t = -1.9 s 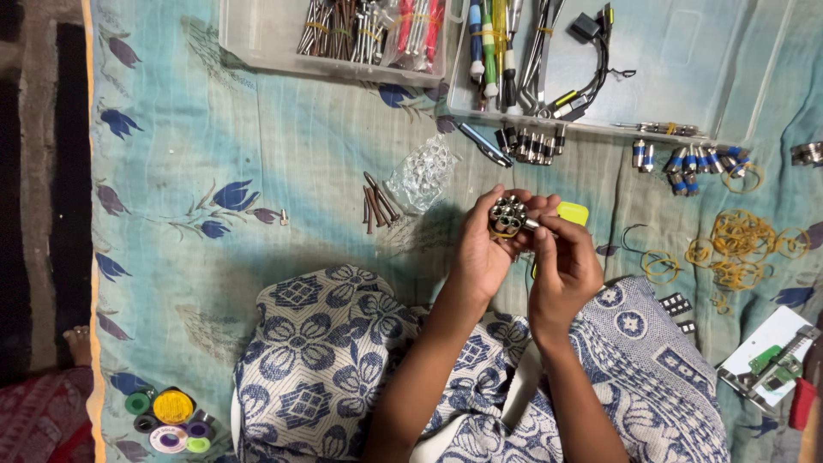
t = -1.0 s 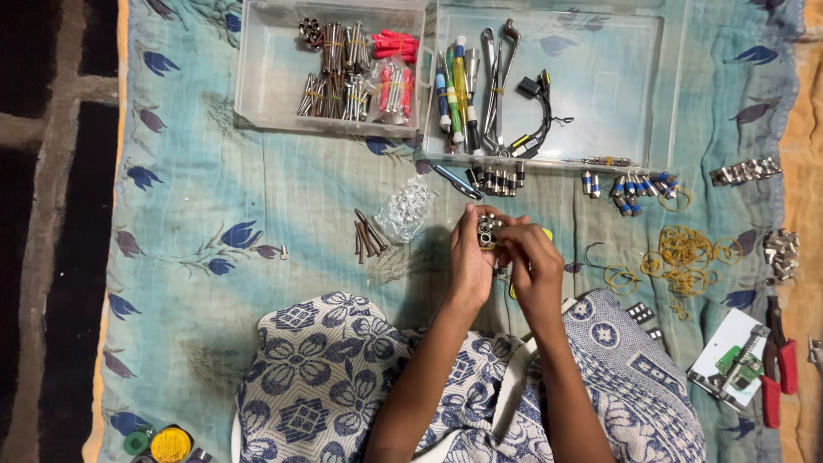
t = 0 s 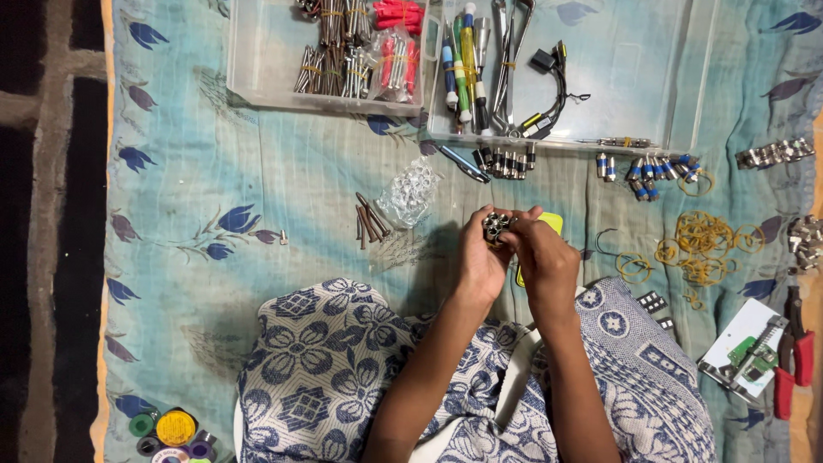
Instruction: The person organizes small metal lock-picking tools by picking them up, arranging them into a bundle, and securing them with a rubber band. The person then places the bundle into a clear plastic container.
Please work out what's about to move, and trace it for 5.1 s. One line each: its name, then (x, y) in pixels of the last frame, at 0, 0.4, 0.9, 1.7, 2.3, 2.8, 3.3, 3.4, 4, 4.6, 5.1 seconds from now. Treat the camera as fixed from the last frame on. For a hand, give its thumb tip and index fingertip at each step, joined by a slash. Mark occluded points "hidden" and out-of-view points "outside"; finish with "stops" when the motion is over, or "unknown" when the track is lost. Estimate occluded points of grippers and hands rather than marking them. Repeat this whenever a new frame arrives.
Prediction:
rubber-banded bundle of metal sockets: (496, 228) (491, 226) (485, 228) (492, 235) (491, 241) (493, 239) (485, 239) (488, 240) (493, 252) (489, 240) (483, 224)
left hand: (484, 207)/(504, 218) (481, 207)/(499, 218) (471, 209)/(486, 212) (483, 217)/(500, 225) (484, 220)/(497, 229) (487, 219)/(499, 225) (478, 221)/(494, 228) (480, 219)/(497, 227) (494, 227)/(512, 236) (481, 218)/(495, 226) (469, 206)/(492, 209)
right hand: (506, 235)/(514, 226) (500, 235)/(500, 225) (504, 240)/(504, 215) (506, 244)/(514, 230) (510, 248)/(512, 235) (524, 241)/(522, 227) (500, 244)/(507, 237) (507, 249)/(504, 233) (507, 265)/(507, 253) (503, 261)/(504, 246) (574, 217)/(559, 223)

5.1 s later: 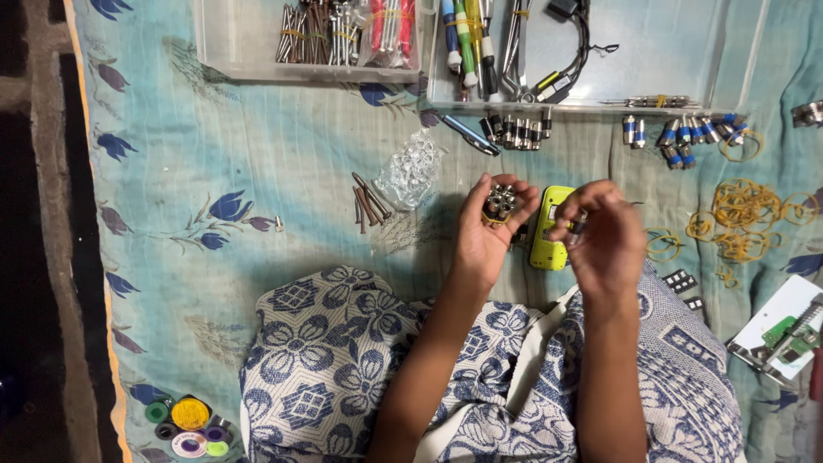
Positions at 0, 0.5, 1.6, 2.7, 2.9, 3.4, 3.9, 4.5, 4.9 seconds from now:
rubber-banded bundle of metal sockets: (499, 203) (482, 198) outside outside outside outside outside outside outside
left hand: (483, 183)/(509, 185) (473, 176)/(508, 156) outside outside outside outside outside (534, 206)/(528, 197) (519, 236)/(509, 228)
right hand: (606, 194)/(588, 202) (498, 229)/(492, 178) outside outside outside outside outside (566, 224)/(578, 198) (564, 221)/(585, 199)

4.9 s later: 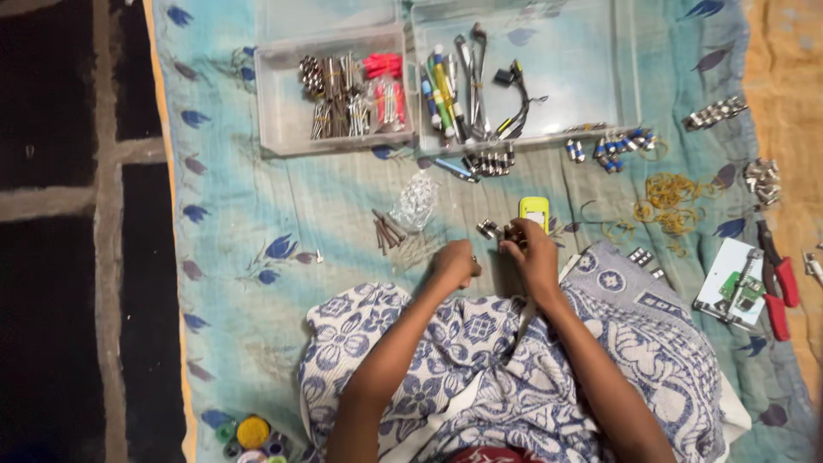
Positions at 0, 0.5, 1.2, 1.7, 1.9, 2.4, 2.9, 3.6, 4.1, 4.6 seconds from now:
small metal socket: hidden hidden hidden hidden hidden hidden hidden (600, 67) (586, 58) (578, 70)
left hand: (476, 271)/(467, 266) (497, 238)/(489, 251) (492, 243)/(483, 250) (486, 231)/(501, 220) (482, 233)/(492, 226) (485, 226)/(491, 216) (479, 224)/(483, 216) (580, 78)/(578, 64) (556, 66)/(572, 28) (552, 68)/(551, 62)
right hand: (502, 244)/(514, 223) (507, 230)/(507, 210) (504, 223)/(504, 216) (511, 239)/(518, 231) (506, 247)/(511, 238) (495, 246)/(503, 233) (489, 242)/(498, 234) (596, 75)/(603, 69) (582, 68)/(590, 54) (572, 77)/(582, 63)

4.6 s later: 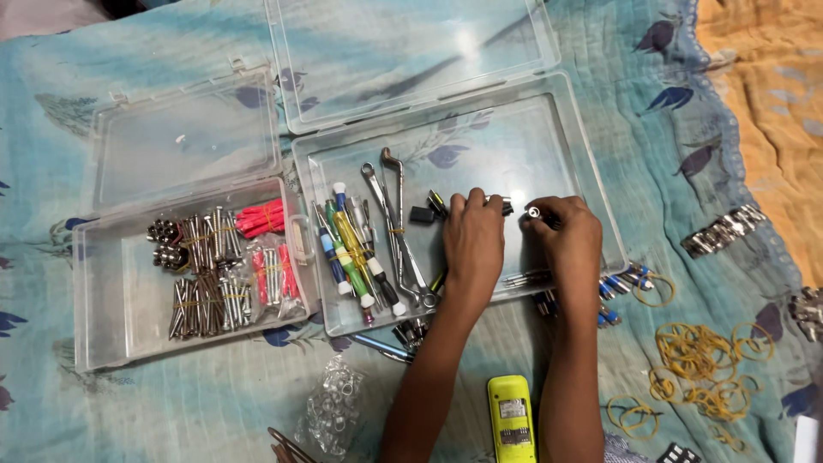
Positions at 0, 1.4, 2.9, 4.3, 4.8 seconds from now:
small metal socket: (532, 212) (526, 221) (522, 232) stops
left hand: (497, 218)/(495, 209) (505, 225)/(505, 217) (480, 216)/(487, 195) (496, 227)/(491, 220) (508, 232)/(507, 223)
right hand: (526, 221)/(535, 204) (540, 232)/(537, 206) (550, 232)/(535, 204) (542, 221)/(541, 202) (545, 231)/(537, 212)

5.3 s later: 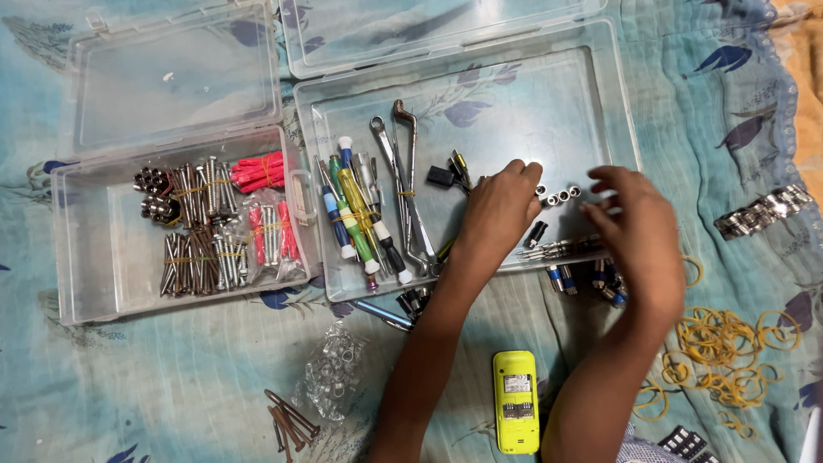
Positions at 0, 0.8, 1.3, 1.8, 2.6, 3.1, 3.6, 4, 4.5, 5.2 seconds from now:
small metal socket: (536, 234) (537, 239) (535, 232) (538, 236) (580, 180) (576, 183) (575, 193) stops
small metal socket: hidden hidden hidden (505, 185) (529, 184) (532, 184) (531, 196) stops
left hand: (535, 198)/(529, 184) (496, 200)/(489, 186) (490, 186)/(483, 184) (504, 190)/(493, 189) (515, 186)/(519, 183) (507, 192)/(520, 183) (459, 257)/(446, 252) (448, 346)/(443, 308) (447, 340)/(443, 310) (442, 340)/(437, 297)
right hand: (587, 207)/(593, 178) (540, 233)/(565, 242) (560, 237)/(579, 241) (533, 234)/(554, 237) (585, 191)/(583, 169) (582, 194)/(580, 173) (560, 301)/(563, 287) (463, 321)/(494, 319) (467, 312)/(479, 313) (467, 318)/(476, 318)

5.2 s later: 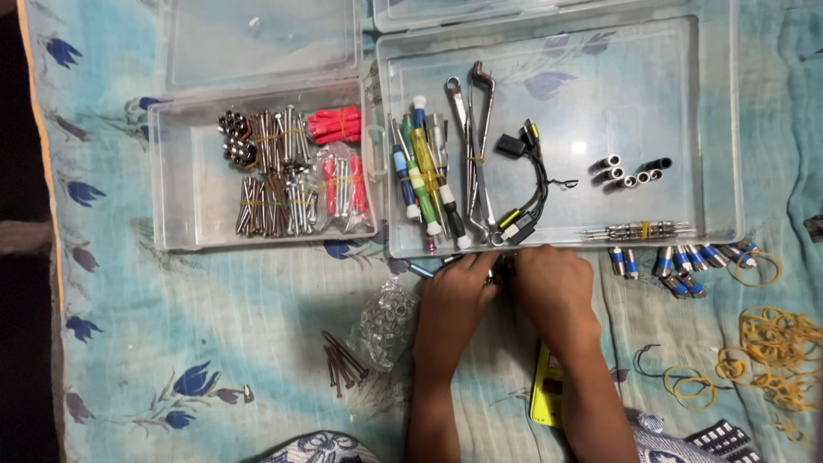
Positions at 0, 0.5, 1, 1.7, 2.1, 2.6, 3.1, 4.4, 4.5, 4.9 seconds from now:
small metal socket: hidden (513, 272) (612, 186) (641, 135) (634, 140) (632, 148) (622, 158) (608, 165) stops
small metal socket: hidden (561, 258) (652, 195) (716, 133) (687, 135) (667, 138) (646, 151) (676, 151) (674, 150) (660, 153)
left hand: (495, 289)/(497, 247) (550, 272)/(541, 236) (621, 199)/(627, 169) (645, 146)/(648, 126) (640, 153)/(641, 133) (638, 156)/(626, 149) (625, 167)/(616, 158) (593, 215)/(616, 138) (593, 217)/(620, 139) (567, 176)/(607, 145)
right hand: (518, 273)/(526, 274) (563, 273)/(561, 251) (633, 205)/(635, 189) (692, 140)/(709, 130) (680, 139)/(699, 129) (669, 146)/(679, 130) (647, 158)/(654, 135) (674, 160)/(678, 125) (670, 155)/(684, 134) (662, 159)/(669, 144)

